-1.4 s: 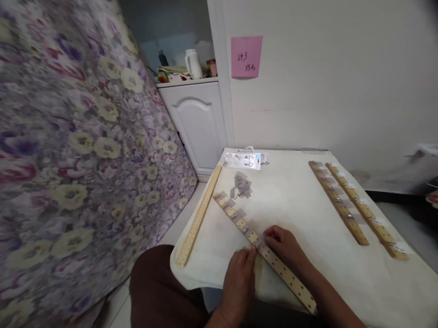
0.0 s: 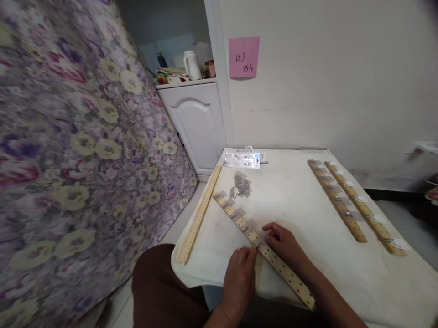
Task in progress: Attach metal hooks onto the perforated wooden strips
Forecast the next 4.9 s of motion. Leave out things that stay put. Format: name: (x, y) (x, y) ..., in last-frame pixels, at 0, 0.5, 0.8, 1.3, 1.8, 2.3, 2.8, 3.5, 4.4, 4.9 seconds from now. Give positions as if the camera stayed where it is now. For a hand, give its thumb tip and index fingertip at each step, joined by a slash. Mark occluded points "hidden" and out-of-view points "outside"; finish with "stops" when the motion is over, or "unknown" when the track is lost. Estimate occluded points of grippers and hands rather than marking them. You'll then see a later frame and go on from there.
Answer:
perforated wooden strip: (261, 249) (262, 249) (261, 249) (261, 246) (256, 239) stops
metal hook with clear adhesive pad: hidden hidden hidden hidden hidden (242, 190) (262, 206) (273, 247) (281, 271) (278, 256)
left hand: (249, 264)/(258, 248) (250, 263)/(259, 251) (251, 262)/(259, 250) (248, 266)/(258, 248) (246, 268)/(256, 260) unknown
right hand: (268, 237)/(264, 232) (264, 244)/(263, 234) (264, 245)/(263, 234) (263, 246)/(261, 232) (266, 222)/(268, 219) (246, 196)/(248, 195) (265, 205)/(268, 208) (281, 252)/(282, 258) (286, 261)/(289, 264) (283, 248)/(285, 254)

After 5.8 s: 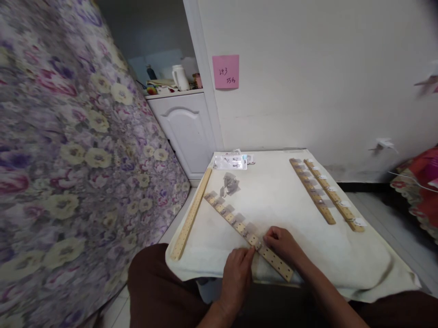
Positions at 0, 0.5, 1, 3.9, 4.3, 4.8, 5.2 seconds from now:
metal hook with clear adhesive pad: hidden hidden hidden (267, 206) (263, 231) (266, 242) (273, 255)
left hand: (246, 264)/(256, 248) (247, 264)/(256, 249) (249, 262)/(255, 249) (249, 261)/(252, 257) (257, 237)/(269, 239) (266, 243)/(271, 250) (275, 256)/(272, 265)
right hand: (267, 238)/(269, 243) (267, 239)/(269, 243) (265, 240)/(266, 241) (270, 202)/(272, 206) (271, 235)/(265, 234) (272, 246)/(268, 246) (275, 246)/(272, 241)

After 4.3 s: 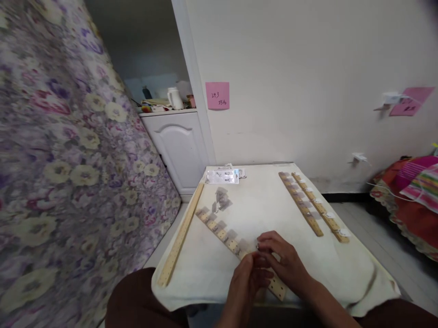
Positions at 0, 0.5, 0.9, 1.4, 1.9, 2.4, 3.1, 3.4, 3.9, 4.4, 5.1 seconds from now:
metal hook with clear adhesive pad: (257, 247) (260, 259) (267, 272) (278, 278) (275, 277) stops
left hand: (251, 254)/(262, 255) (260, 260)/(265, 267) (269, 273)/(267, 283) (266, 300)/(269, 312) (260, 306)/(272, 287) (266, 303)/(273, 285) (266, 305)/(272, 285) (263, 305)/(272, 284) (262, 304)/(272, 284) unknown
right hand: (265, 251)/(259, 250) (266, 262)/(262, 263) (269, 262)/(266, 257) (281, 272)/(283, 272) (280, 273)/(280, 272) (279, 272)/(281, 271) (279, 273)/(282, 272) (279, 273)/(282, 272) (279, 272)/(282, 271) (276, 274)/(279, 273) (275, 273)/(278, 271)

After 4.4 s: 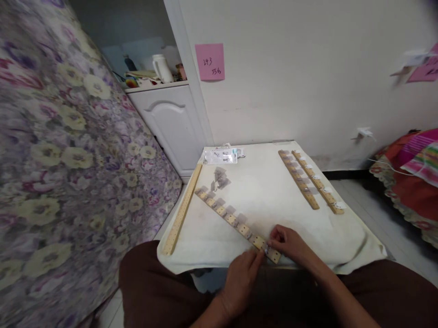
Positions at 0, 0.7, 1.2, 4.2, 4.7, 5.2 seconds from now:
perforated wooden strip: (236, 224) (235, 224) (234, 223) (281, 177) (281, 178) (281, 182)
right hand: (270, 243)/(273, 242) (269, 242)/(272, 240) (280, 265)/(279, 252) (291, 209)/(294, 208) (293, 211)/(294, 210) (297, 221)/(300, 221)

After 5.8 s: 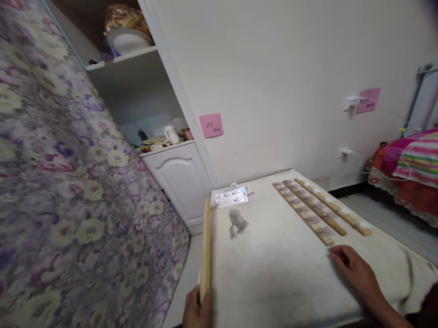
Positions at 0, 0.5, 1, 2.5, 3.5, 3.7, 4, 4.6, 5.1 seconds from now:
perforated wooden strip: (206, 249) (276, 235) (279, 271) (286, 267) (270, 268) stops
right hand: (332, 253)/(333, 253) (281, 270)/(271, 261) (324, 303)/(303, 282) (316, 278)/(302, 267) (247, 228)/(244, 225) (247, 227)/(243, 223) (250, 228)/(246, 222) (249, 221)/(253, 224) (247, 222)/(252, 224)

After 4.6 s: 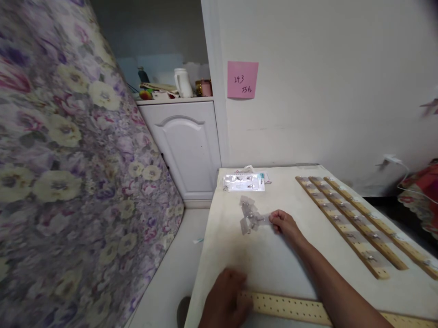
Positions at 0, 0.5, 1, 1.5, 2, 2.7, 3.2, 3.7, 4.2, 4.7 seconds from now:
perforated wooden strip: (327, 314) (325, 312) (332, 302) (323, 300) (320, 302) (320, 300) (320, 301) (321, 301) (322, 303) (331, 303)
metal hook with clear adhesive pad: (264, 219) (263, 219) (266, 242) (245, 264) (246, 266) stops
left hand: (245, 301)/(247, 278) (241, 308)/(253, 296) (242, 280)/(250, 268) (236, 281)/(241, 268) (240, 283)/(243, 275) (243, 279)/(242, 274) (242, 279)/(241, 276) (242, 277)/(241, 274) (242, 278)/(241, 275) (234, 278)/(241, 276)
right hand: (270, 217)/(273, 220) (269, 218)/(273, 221) (275, 240)/(278, 241) (248, 254)/(249, 253) (250, 258)/(251, 257) (249, 258)/(252, 257) (249, 267)/(250, 260) (250, 272)/(250, 259) (250, 271)/(247, 256) (319, 300)/(311, 281)

